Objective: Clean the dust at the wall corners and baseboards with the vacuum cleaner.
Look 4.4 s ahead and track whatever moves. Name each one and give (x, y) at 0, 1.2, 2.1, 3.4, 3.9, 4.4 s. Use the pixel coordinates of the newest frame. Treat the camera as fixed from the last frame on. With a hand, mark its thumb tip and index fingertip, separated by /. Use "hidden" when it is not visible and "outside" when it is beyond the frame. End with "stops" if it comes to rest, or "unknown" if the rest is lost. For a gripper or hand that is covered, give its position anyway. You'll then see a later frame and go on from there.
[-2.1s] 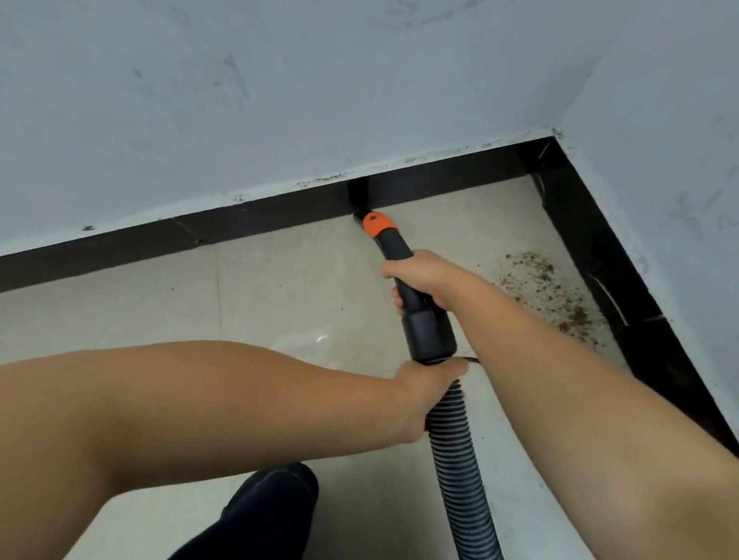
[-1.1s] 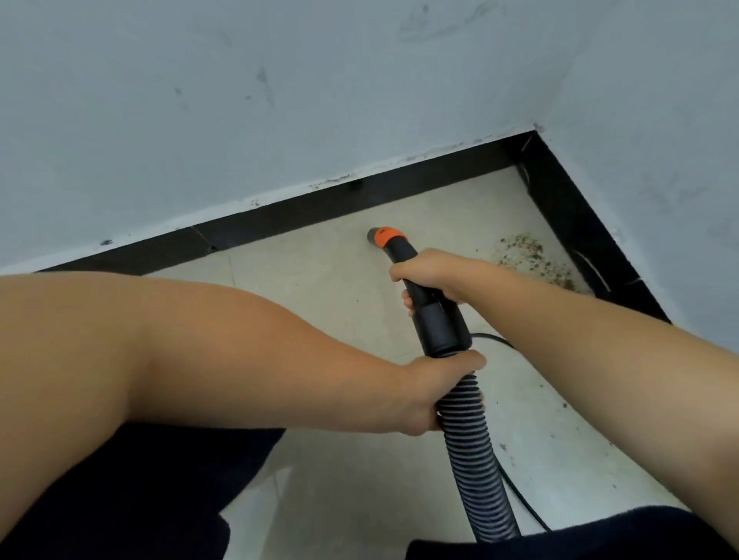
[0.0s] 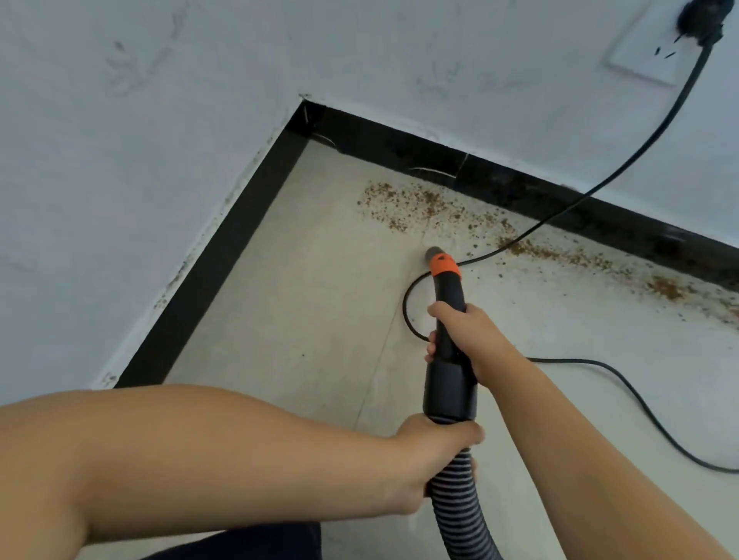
vacuum hose with black and orange nozzle: (450, 390) (430, 343) (341, 340) (371, 328) (422, 335) (370, 311)
left hand: (481, 433)/(469, 434) (454, 385)/(444, 388) (377, 367)/(372, 376) (404, 359)/(396, 365) (440, 375)/(431, 378) (398, 344)/(391, 350)
right hand: (427, 312)/(433, 316) (417, 277)/(425, 281) (295, 282)/(305, 281) (336, 265)/(346, 267) (418, 272)/(426, 278) (343, 250)/(353, 252)

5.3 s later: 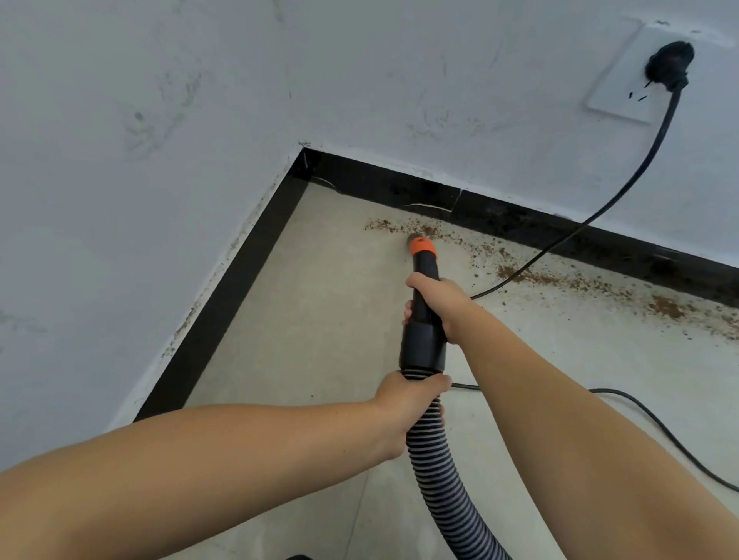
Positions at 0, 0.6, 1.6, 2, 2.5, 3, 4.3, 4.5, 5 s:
vacuum hose with black and orange nozzle: (423, 346) (397, 326) (402, 314) (455, 323) (402, 327) (453, 373) (538, 450) (576, 449) (526, 430)
left hand: (449, 381)/(440, 385) (423, 359)/(414, 364) (429, 345)/(420, 352) (476, 356)/(466, 358) (431, 357)/(423, 365) (490, 416)/(475, 419) (575, 513)/(558, 503) (610, 509)/(588, 497) (561, 481)/(547, 478)
right hand: (403, 286)/(410, 290) (378, 269)/(385, 272) (383, 257)/(391, 263) (445, 267)/(450, 273) (381, 269)/(388, 271) (415, 311)/(424, 318) (509, 362)/(514, 369) (555, 365)/(559, 375) (495, 347)/(500, 351)

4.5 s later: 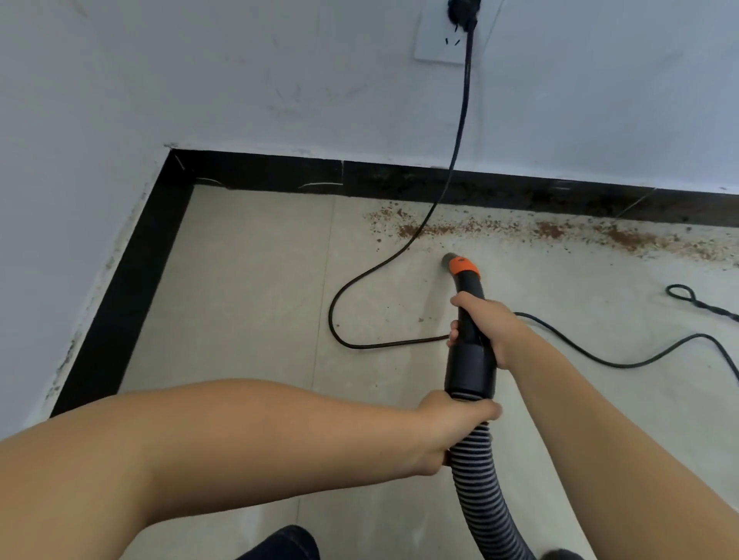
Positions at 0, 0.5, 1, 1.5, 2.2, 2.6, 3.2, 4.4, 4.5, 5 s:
vacuum hose with black and orange nozzle: (471, 369) (428, 366) (433, 348) (414, 346) (443, 321) (393, 320) (437, 306) (424, 309) (431, 321) (497, 338)
left hand: (498, 411)/(485, 407) (460, 401)/(451, 402) (463, 386)/(452, 387) (443, 377)/(436, 380) (467, 354)/(459, 357) (419, 346)/(413, 351) (462, 334)/(451, 338) (450, 336)/(443, 340) (458, 349)/(451, 353) (531, 381)/(513, 381)
right hand: (446, 303)/(452, 311) (390, 301)/(397, 302) (407, 286)/(414, 289) (383, 284)/(391, 284) (422, 264)/(429, 269) (363, 263)/(371, 263) (415, 251)/(422, 256) (398, 252)/(404, 253) (401, 262)/(409, 263) (475, 281)/(480, 290)

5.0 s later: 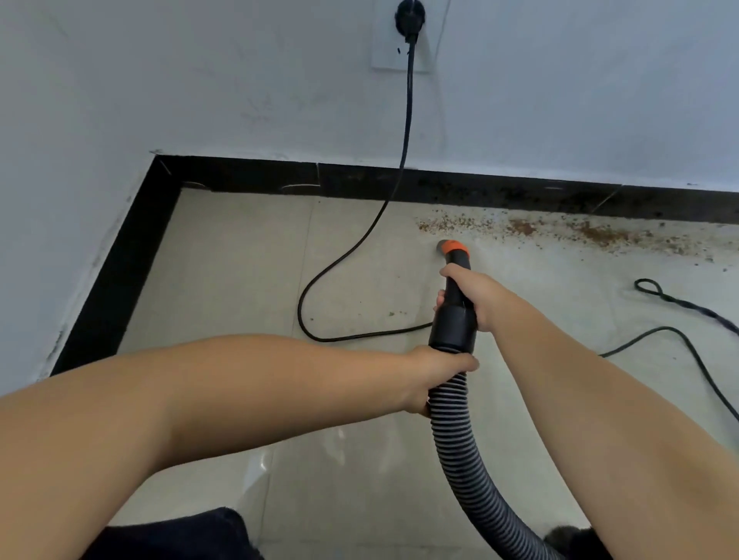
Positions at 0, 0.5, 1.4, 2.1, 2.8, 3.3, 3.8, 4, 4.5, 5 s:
vacuum hose with black and orange nozzle: (453, 329) (568, 332) (512, 328) (496, 322) (526, 308) (488, 308) (523, 317) (499, 315) (469, 299) (527, 286)
left hand: (478, 368)/(464, 369) (611, 367)/(599, 369) (552, 356)/(543, 362) (538, 346)/(529, 351) (562, 332)/(553, 341) (528, 330)/(520, 335) (561, 340)/(551, 346) (537, 339)/(529, 345) (506, 319)/(499, 324) (559, 309)/(550, 315)
right hand: (435, 275)/(441, 284) (533, 278)/(538, 287) (486, 269)/(490, 249) (464, 264)/(468, 245) (502, 253)/(506, 238) (457, 253)/(458, 234) (495, 260)/(496, 243) (467, 258)/(468, 238) (439, 246)/(440, 229) (514, 235)/(517, 227)

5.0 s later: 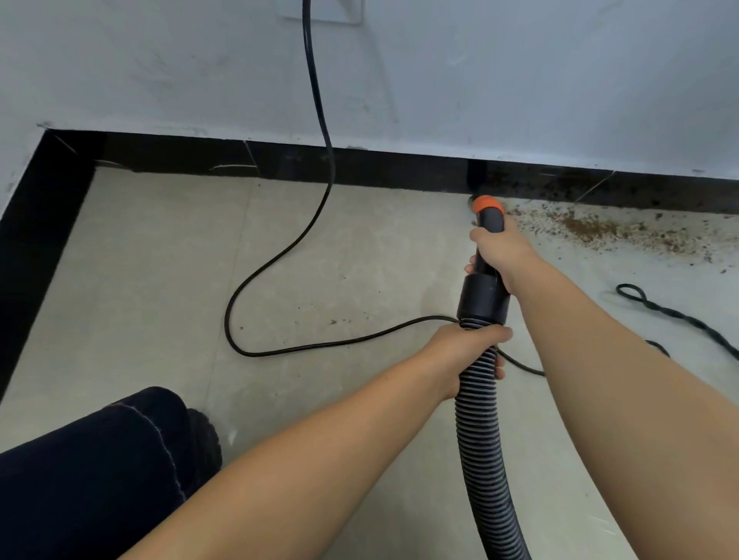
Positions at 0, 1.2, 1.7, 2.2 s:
vacuum hose with black and orange nozzle: (483, 300) (515, 374) (578, 400) (551, 365)
left hand: (512, 336)/(500, 342) (556, 420)/(542, 421) (616, 458)/(599, 455) (581, 429)/(567, 427)
right hand: (474, 236)/(481, 224) (489, 297)/(492, 266) (565, 319)/(574, 298) (542, 292)/(550, 275)

